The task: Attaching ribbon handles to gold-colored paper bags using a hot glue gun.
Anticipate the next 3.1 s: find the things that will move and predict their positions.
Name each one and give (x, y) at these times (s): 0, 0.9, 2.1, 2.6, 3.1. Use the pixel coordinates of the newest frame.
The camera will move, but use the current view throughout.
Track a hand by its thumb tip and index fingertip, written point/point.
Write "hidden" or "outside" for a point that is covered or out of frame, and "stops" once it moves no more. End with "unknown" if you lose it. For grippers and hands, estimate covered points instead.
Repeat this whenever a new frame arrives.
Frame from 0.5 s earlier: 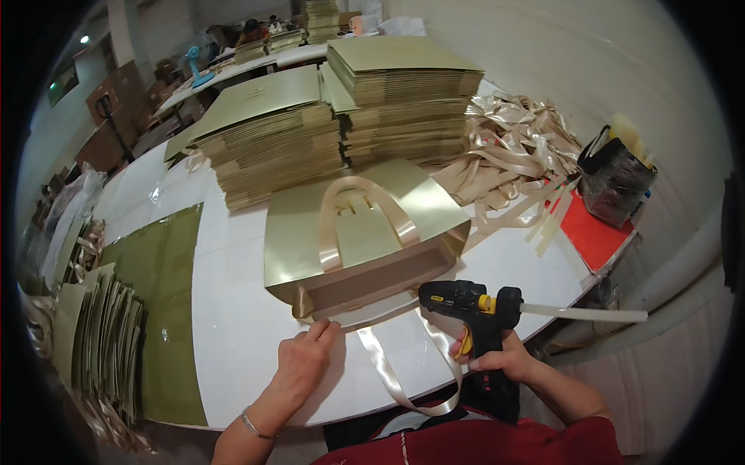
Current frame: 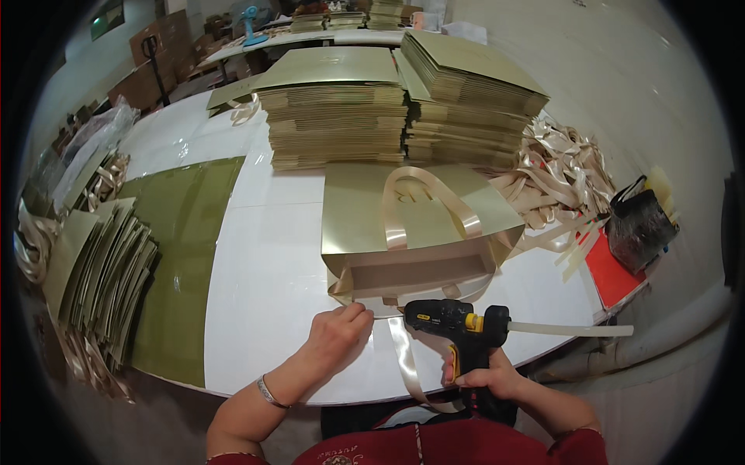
black and yellow hot glue gun: (466, 331) (460, 303) (507, 292) (584, 315) (615, 340)
right hand: (458, 382)/(448, 353) (455, 350)/(444, 328) (490, 336)/(486, 321) (571, 351)/(559, 324) (612, 344)/(605, 343)

